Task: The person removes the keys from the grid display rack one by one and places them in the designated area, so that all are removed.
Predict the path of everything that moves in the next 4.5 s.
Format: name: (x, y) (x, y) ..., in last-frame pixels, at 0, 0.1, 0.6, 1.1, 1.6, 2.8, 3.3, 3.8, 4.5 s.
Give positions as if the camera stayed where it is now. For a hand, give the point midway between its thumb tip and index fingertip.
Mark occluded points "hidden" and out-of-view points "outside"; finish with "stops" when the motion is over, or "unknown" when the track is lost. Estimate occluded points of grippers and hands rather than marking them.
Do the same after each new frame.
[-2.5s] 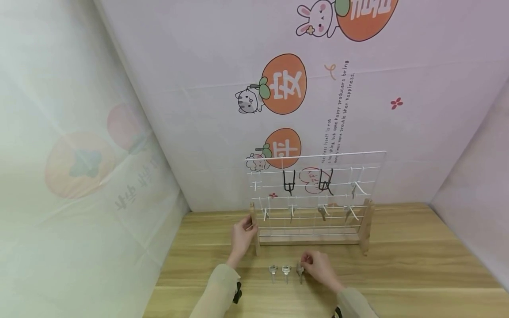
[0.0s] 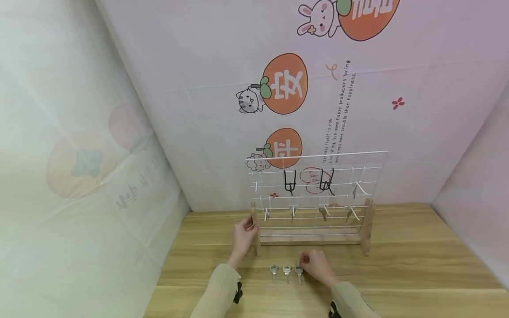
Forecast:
right hand: (306, 266) (306, 266) (306, 265) (307, 266) (313, 259) (355, 210) (365, 193) (360, 188) (361, 187)

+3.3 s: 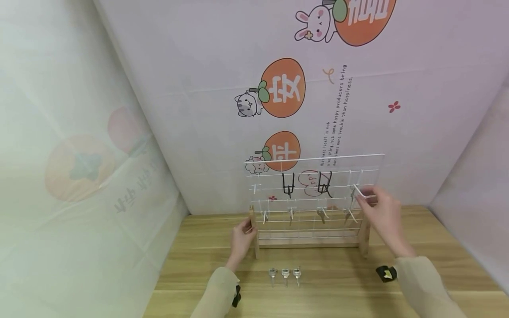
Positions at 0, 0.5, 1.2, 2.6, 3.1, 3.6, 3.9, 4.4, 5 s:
silver key: (352, 193) (351, 195) (350, 194) (351, 195) (353, 199) (355, 203) (357, 205) (356, 210) (348, 225)
right hand: (363, 195) (358, 191) (358, 189) (359, 191) (362, 194) (367, 199) (370, 201) (368, 206) (358, 222)

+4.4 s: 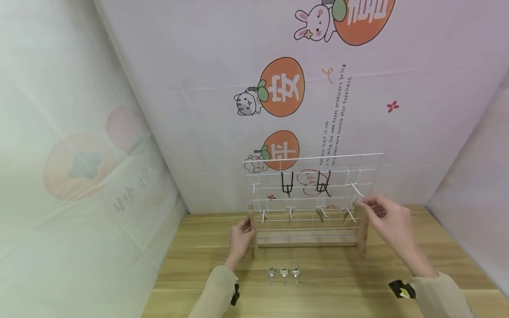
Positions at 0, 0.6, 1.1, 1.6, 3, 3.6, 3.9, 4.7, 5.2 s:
silver key: (355, 209) (346, 224) (336, 241) (327, 258) (310, 274) stops
right hand: (366, 205) (356, 221) (344, 239) (333, 256) (315, 267) stops

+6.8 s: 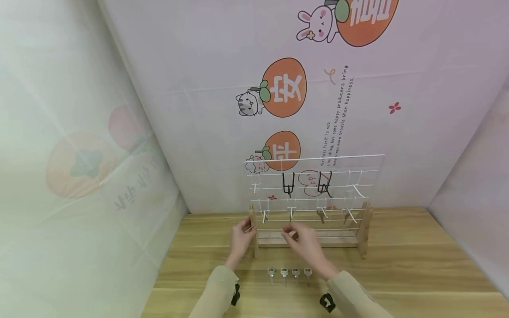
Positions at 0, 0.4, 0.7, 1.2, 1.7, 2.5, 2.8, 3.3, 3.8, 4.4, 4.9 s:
silver key: (266, 216) (266, 216) (266, 216) (266, 216) (265, 216) (262, 218) (262, 220) (262, 224) (263, 229) (264, 231) (272, 238)
right hand: (288, 234) (279, 228) (275, 223) (273, 218) (271, 216) (272, 216) (271, 217) (270, 222) (270, 224) (271, 225) (278, 233)

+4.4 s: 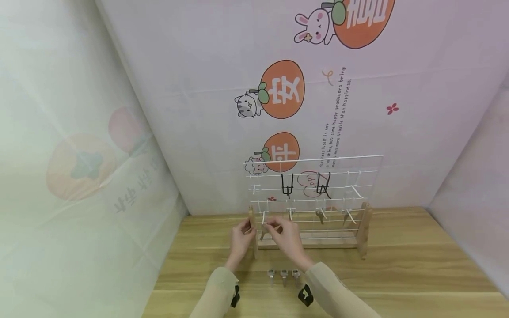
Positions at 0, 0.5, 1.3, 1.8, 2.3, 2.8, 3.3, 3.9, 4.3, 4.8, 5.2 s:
silver key: (263, 232) (271, 239) (301, 255) (317, 264) (320, 271) (320, 274) stops
right hand: (271, 226) (277, 234) (306, 249) (323, 256) (325, 263) (324, 266) (325, 268) (326, 268) (324, 260) (313, 243) (305, 231)

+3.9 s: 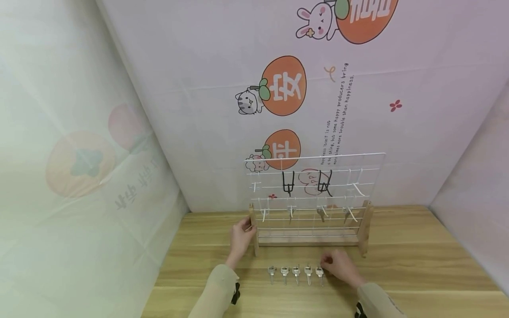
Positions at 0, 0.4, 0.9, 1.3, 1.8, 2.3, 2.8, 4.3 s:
right hand: (327, 266) (324, 258) (314, 242) (306, 230) (300, 219) (299, 213) (298, 213) (298, 218)

